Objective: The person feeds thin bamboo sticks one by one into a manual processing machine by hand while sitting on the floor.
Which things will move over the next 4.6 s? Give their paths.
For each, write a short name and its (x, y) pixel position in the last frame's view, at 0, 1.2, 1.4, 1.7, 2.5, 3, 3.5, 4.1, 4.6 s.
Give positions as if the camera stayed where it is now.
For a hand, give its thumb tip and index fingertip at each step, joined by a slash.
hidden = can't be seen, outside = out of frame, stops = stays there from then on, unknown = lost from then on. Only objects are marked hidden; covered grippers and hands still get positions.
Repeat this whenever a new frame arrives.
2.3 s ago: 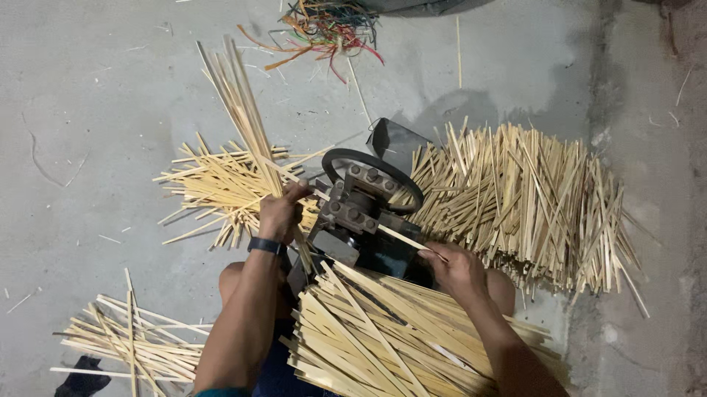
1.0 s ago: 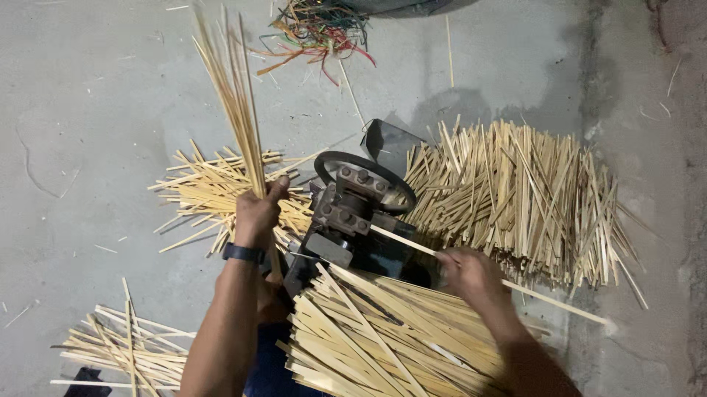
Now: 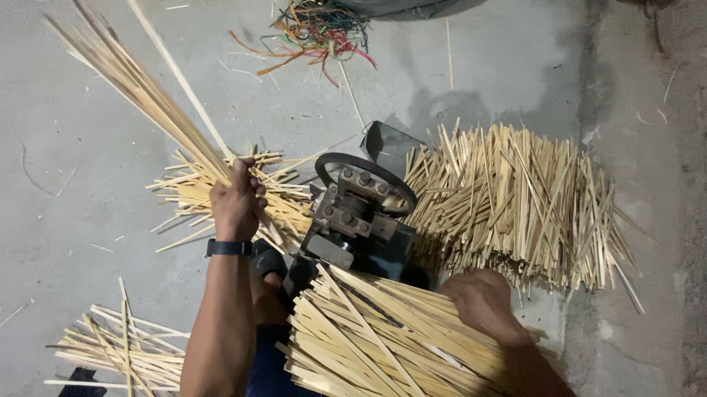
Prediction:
bunch of thin bamboo strips: (177, 127) (204, 154) (222, 159) (249, 157) (195, 148) (238, 157) (251, 155) (156, 131) (221, 149)
thin bamboo stick: hidden hidden hidden hidden (481, 308) (492, 275) (417, 251) hidden hidden
thin bamboo stick: hidden hidden hidden hidden hidden hidden hidden (483, 297) (445, 261)
left hand: (238, 161)/(252, 168) (245, 190)/(257, 200) (263, 190)/(268, 202) (294, 189)/(296, 197) (241, 171)/(258, 178) (282, 184)/(286, 199) (294, 183)/(296, 193) (225, 158)/(239, 162) (279, 185)/(284, 196)
right hand: (445, 299)/(442, 294) (541, 307)/(546, 308) (516, 296)/(518, 301) (483, 278)/(478, 278) (458, 308)/(457, 304) (475, 273)/(473, 267) (435, 267)/(431, 257) (458, 298)/(453, 292) (452, 269)/(451, 262)

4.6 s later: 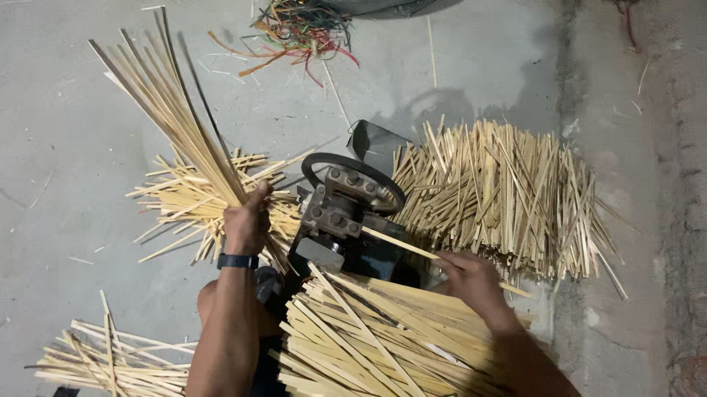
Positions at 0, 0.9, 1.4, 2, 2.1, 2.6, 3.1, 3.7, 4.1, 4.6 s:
bunch of thin bamboo strips: (204, 149) (481, 251) (386, 136) (248, 139) (235, 142) (390, 109) (281, 109) (217, 141) (221, 141) (236, 143)
thin bamboo stick: (431, 256) (448, 262) (459, 266) (393, 242) (385, 240) hidden hidden hidden hidden hidden
thin bamboo stick: hidden hidden hidden hidden hidden hidden (515, 284) (306, 208) hidden hidden
thin bamboo stick: hidden hidden hidden hidden hidden hidden hidden hidden (464, 297) (436, 257)
left hand: (265, 184)/(270, 196) (375, 248)/(373, 261) (314, 214)/(327, 203) (295, 190)/(292, 205) (289, 182)/(294, 196) (341, 199)/(345, 186) (295, 184)/(306, 188) (269, 181)/(276, 197) (270, 183)/(278, 194) (283, 188)/(285, 196)
right hand: (438, 264)/(437, 256) (414, 264)/(424, 235) (476, 272)/(479, 272) (432, 260)/(426, 252) (430, 263)/(426, 253) (420, 271)/(422, 252) (477, 270)/(472, 269) (425, 271)/(420, 270) (452, 292)/(447, 293) (431, 257)/(427, 256)

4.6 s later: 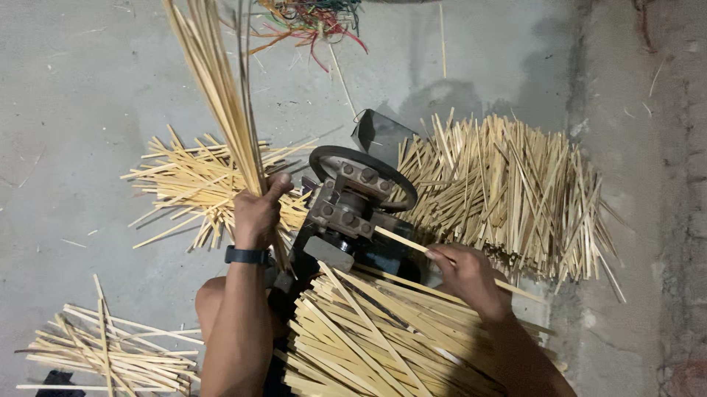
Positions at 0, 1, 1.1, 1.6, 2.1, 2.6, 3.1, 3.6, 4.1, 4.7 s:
bunch of thin bamboo strips: (237, 127) (208, 133) (212, 133) (228, 141) (162, 156) (186, 124) (199, 132) (483, 270) (209, 126) (203, 129)
thin bamboo stick: hidden (470, 269) (468, 268) (317, 198) hidden hidden hidden hidden hidden hidden
thin bamboo stick: hidden hidden hidden hidden (471, 297) (451, 260) (282, 173) hidden hidden hidden
thin bamboo stick: hidden hidden hidden hidden hidden hidden hidden hidden (479, 263) (241, 150)
left hand: (286, 177)/(286, 186) (265, 165)/(265, 183) (272, 168)/(274, 191) (284, 172)/(288, 182) (214, 162)/(231, 162) (245, 166)/(245, 170) (271, 160)/(278, 170) (393, 265)/(390, 274) (276, 165)/(278, 180) (267, 157)/(271, 165)
right hand: (431, 255)/(427, 253) (452, 263)/(450, 257) (445, 259)/(441, 254) (427, 264)/(427, 269) (451, 295)/(450, 293) (447, 262)/(444, 258) (427, 267)/(428, 262) (426, 270)/(416, 257) (440, 249)/(442, 251) (430, 293)/(427, 296)

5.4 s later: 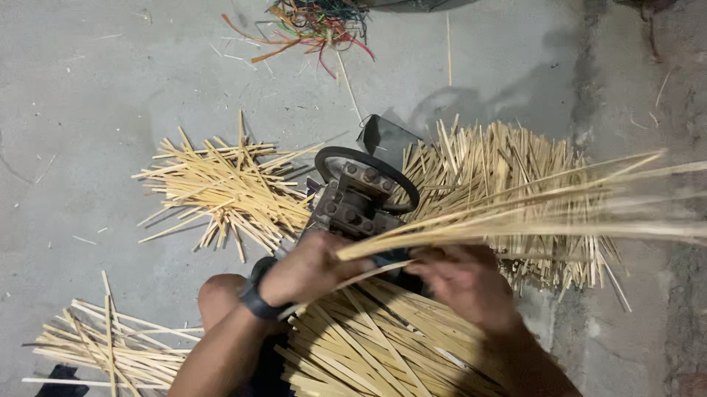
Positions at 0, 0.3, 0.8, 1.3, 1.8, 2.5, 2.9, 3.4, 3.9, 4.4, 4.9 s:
bunch of thin bamboo strips: (481, 226) (207, 127) (210, 137) (224, 136) (227, 136) (237, 139) (228, 135) (487, 187) (226, 112) (258, 135) (172, 138)
thin bamboo stick: (403, 265) (512, 281) (384, 224) hidden hidden hidden hidden hidden hidden hidden hidden
thin bamboo stick: hidden hidden hidden hidden hidden (464, 271) (315, 197) hidden hidden hidden hidden
thin bamboo stick: hidden hidden hidden hidden hidden hidden hidden hidden (491, 273) (307, 190) hidden
left hand: (362, 265)/(363, 268) (266, 180)/(270, 189) (268, 178)/(269, 189) (275, 177)/(277, 187) (278, 175)/(278, 183) (287, 177)/(289, 190) (284, 171)/(287, 174) (381, 233)/(388, 244) (278, 160)/(284, 168) (295, 169)/(299, 184) (232, 157)/(247, 163)
right hand: (419, 270)/(409, 262) (481, 274)/(486, 272) (458, 262)/(454, 260) (445, 316)/(444, 313) (450, 297)/(450, 293) (461, 268)/(458, 263) (439, 261)/(439, 265) (416, 260)/(427, 233) (479, 269)/(480, 270) (430, 285)/(431, 285) (486, 287)/(484, 284)

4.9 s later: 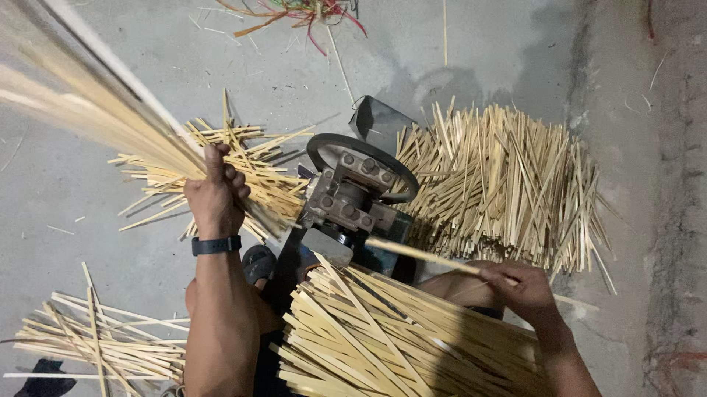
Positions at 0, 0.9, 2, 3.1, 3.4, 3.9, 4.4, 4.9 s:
bunch of thin bamboo strips: (144, 127) (145, 106) (193, 129) (224, 125) (200, 126) (328, 90) (198, 96) (214, 127)
thin bamboo stick: (481, 272) (228, 132) hidden hidden hidden hidden hidden hidden
thin bamboo stick: hidden hidden hidden (410, 237) (297, 177) hidden hidden hidden
thin bamboo stick: hidden hidden hidden hidden hidden hidden (483, 258) (398, 235)
left hand: (213, 147)/(229, 153) (238, 129)/(245, 141) (252, 163)/(265, 171) (283, 169)/(282, 178) (266, 155)/(274, 166) (338, 195)/(343, 194) (256, 148)/(266, 163) (268, 165)/(268, 178)
right hand: (479, 276)/(476, 273) (419, 271)/(420, 253) (417, 246)/(416, 248) (416, 244)/(419, 238) (418, 241)/(419, 239) (405, 244)/(405, 226) (501, 266)/(501, 262) (452, 258)/(446, 255)

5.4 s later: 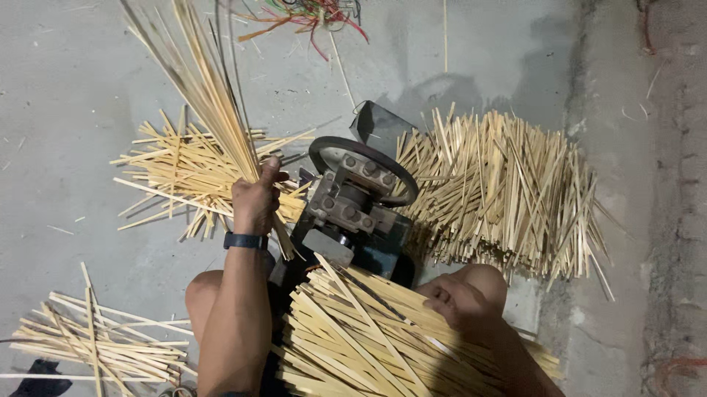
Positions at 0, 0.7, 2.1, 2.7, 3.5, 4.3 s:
bunch of thin bamboo strips: (226, 127) (220, 123) (477, 262) (203, 114) (209, 119) (238, 121)
thin bamboo stick: hidden (455, 283) hidden (409, 235) hidden hidden
thin bamboo stick: hidden hidden hidden hidden (460, 261) (387, 226)
left hand: (276, 160)/(282, 177) (273, 159)/(278, 171) (391, 279)/(370, 276) (258, 155)/(266, 170) (262, 156)/(268, 179) (286, 164)/(289, 173)
right hand: (429, 296)/(427, 297) (473, 292)/(473, 289) (406, 265)/(405, 241) (418, 243)/(419, 240) (469, 273)/(466, 271) (412, 247)/(425, 262)

